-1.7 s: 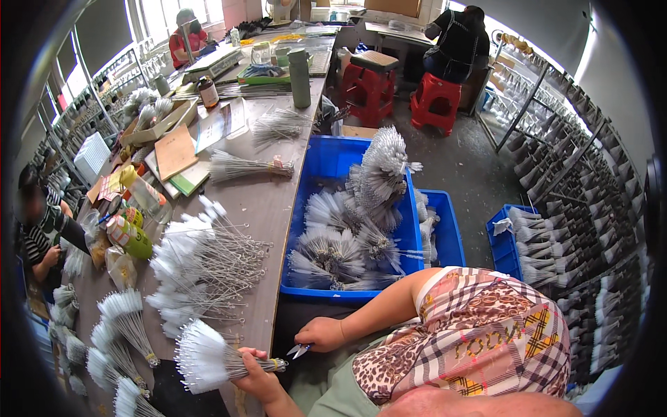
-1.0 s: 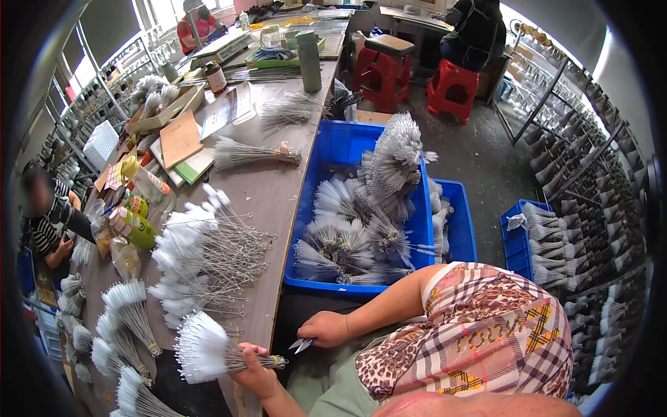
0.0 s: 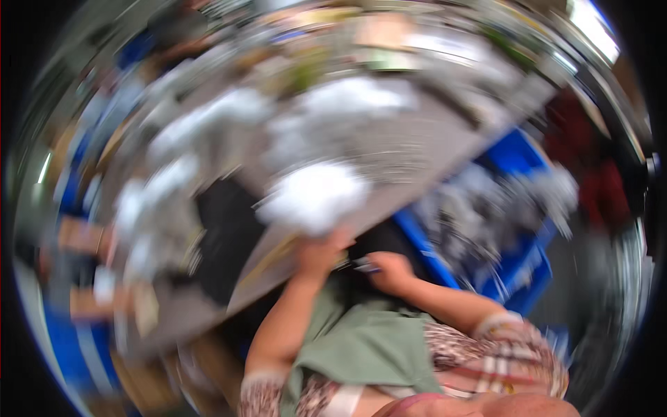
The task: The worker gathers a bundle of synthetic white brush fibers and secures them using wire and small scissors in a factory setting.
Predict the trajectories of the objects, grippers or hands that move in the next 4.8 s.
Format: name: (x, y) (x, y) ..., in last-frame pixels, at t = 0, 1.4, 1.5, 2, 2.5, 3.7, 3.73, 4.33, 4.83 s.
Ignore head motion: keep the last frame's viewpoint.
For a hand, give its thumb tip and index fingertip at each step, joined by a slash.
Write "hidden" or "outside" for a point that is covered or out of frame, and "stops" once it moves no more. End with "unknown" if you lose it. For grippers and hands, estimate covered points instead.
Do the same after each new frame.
bundle of white wire brushes: (316, 200) (208, 242) (207, 238) (249, 186) (246, 185) (248, 185) (249, 184) stops
small blue-handled scissors: (366, 267) (264, 266) (269, 256) (280, 209) (279, 213) (283, 213) (284, 211) stops
open cream notebook with red labels: (144, 308) (144, 308) (144, 308) (154, 322) (157, 322) (169, 333) stops
left hand: (336, 236)/(334, 230) (204, 285)/(220, 258) (206, 294)/(203, 262) (165, 353)/(160, 349) (167, 347)/(159, 341) (166, 326)/(158, 323) stops
right hand: (367, 270)/(364, 265) (256, 283)/(259, 257) (259, 270)/(262, 250) (273, 224)/(271, 214) (273, 227)/(272, 216) (276, 226)/(284, 224) (279, 226)/(285, 222) (285, 222)/(292, 214) (282, 224)/(289, 214)

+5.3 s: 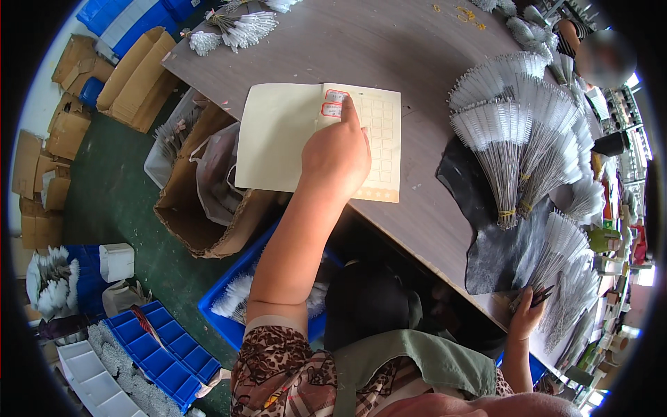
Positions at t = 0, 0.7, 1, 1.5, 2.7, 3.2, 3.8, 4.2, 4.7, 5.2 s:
bundle of white wire brushes: (557, 253) (555, 249) (554, 248) (554, 245) (550, 245) (549, 247) (549, 245) (548, 247) (547, 244) (551, 237)
small blue-handled scissors: (541, 296) (537, 294) (538, 292) (538, 291) (533, 292) (531, 294) (529, 294) (529, 295) (527, 292) (529, 289)
open cream notebook with red labels: (319, 140) (318, 139) (318, 138) (319, 138) (320, 136) (322, 136) (318, 136) (288, 147) (332, 79) (344, 81)
left hand: (359, 136)/(346, 110) (353, 132)/(348, 119) (355, 134)/(347, 113) (273, 46)/(269, 12) (343, 139)/(348, 132) (378, 139)/(375, 137) (373, 135)/(371, 138) (365, 117)/(349, 113) (384, 130)/(386, 112) unknown

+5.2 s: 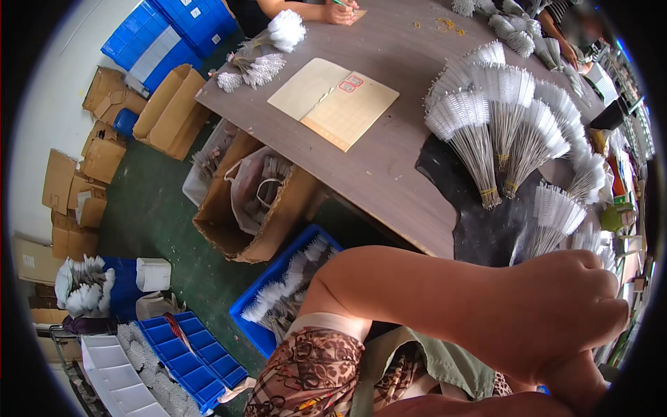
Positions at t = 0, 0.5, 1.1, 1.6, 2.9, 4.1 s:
left hand: (561, 380)/(590, 366) (514, 346)/(523, 333) (473, 310)/(472, 301) (483, 319)/(481, 311) (255, 107)/(249, 91) (474, 285)/(460, 289)

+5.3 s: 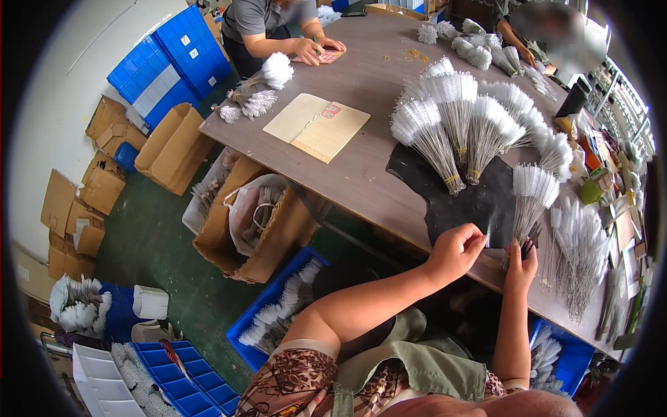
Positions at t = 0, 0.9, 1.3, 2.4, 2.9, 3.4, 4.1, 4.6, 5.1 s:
bundle of white wire brushes: (532, 199) (461, 251) (438, 272) (435, 286) (438, 290) (439, 294) (439, 290) (438, 291) (444, 297)
small blue-handled scissors: (529, 241) (468, 309) (489, 297) (496, 306) (498, 307) (492, 308) stops
left hand: (485, 238)/(477, 241) (475, 284)/(476, 271) (449, 298)/(455, 281) (441, 301)/(453, 287) (444, 300)/(455, 287) (442, 305)/(451, 290) (436, 310)/(447, 290) (435, 316)/(443, 293) (445, 309)/(459, 294)
right hand: (515, 242)/(515, 240) (449, 310)/(467, 290) (465, 302)/(470, 281) (472, 308)/(476, 298) (475, 310)/(478, 301) stops

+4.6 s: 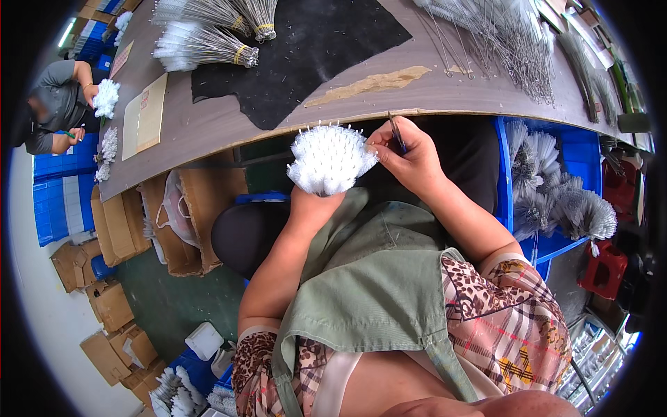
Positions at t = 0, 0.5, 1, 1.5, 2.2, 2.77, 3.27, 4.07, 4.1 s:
bundle of white wire brushes: (328, 160) (330, 164) (314, 161) (317, 155) (328, 150) (326, 150) (319, 146) stops
small blue-handled scissors: (397, 134) (396, 135) (413, 135) (379, 172) (393, 147) (395, 146) (405, 146) (381, 158) (381, 158)
left hand: (346, 186)/(335, 157) (345, 173)/(345, 148) (338, 161)/(337, 133) (326, 162)/(313, 143) (329, 180)/(314, 164) (325, 185)/(307, 171) (319, 178)/(300, 162) (322, 171)/(309, 153) (322, 172)/(310, 153)
right hand: (372, 152)/(374, 144) (369, 158)/(371, 147) (384, 146)/(379, 138) (355, 195)/(355, 191) (356, 172)/(365, 161) (357, 163)/(361, 155) (366, 163)/(369, 153) stops

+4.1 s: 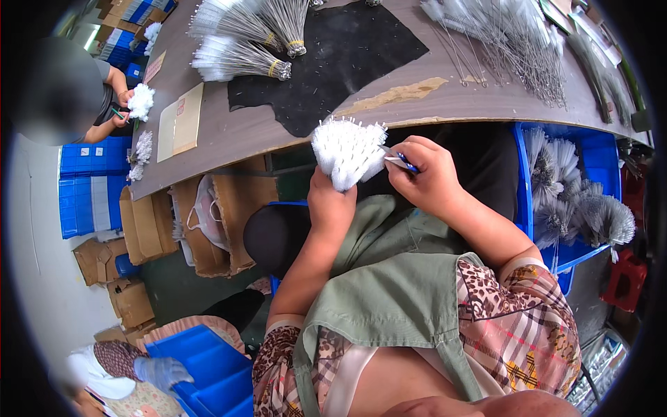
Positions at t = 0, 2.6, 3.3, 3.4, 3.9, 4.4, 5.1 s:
bundle of white wire brushes: (348, 152) (285, 61) (380, 3) (379, 2) outside (332, 3) (347, 7)
small blue-handled scissors: (402, 163) outside outside (439, 0) (400, 12) (401, 7) outside
left hand: (350, 178)/(338, 160) (294, 75)/(289, 77) (395, 16)/outside (392, 15)/outside outside (377, 17)/(367, 3) (393, 26)/outside
right hand: (392, 167)/(390, 158) outside outside/(427, 6) outside/(420, 10) (395, 14)/(387, 21) (395, 13)/(388, 21) outside

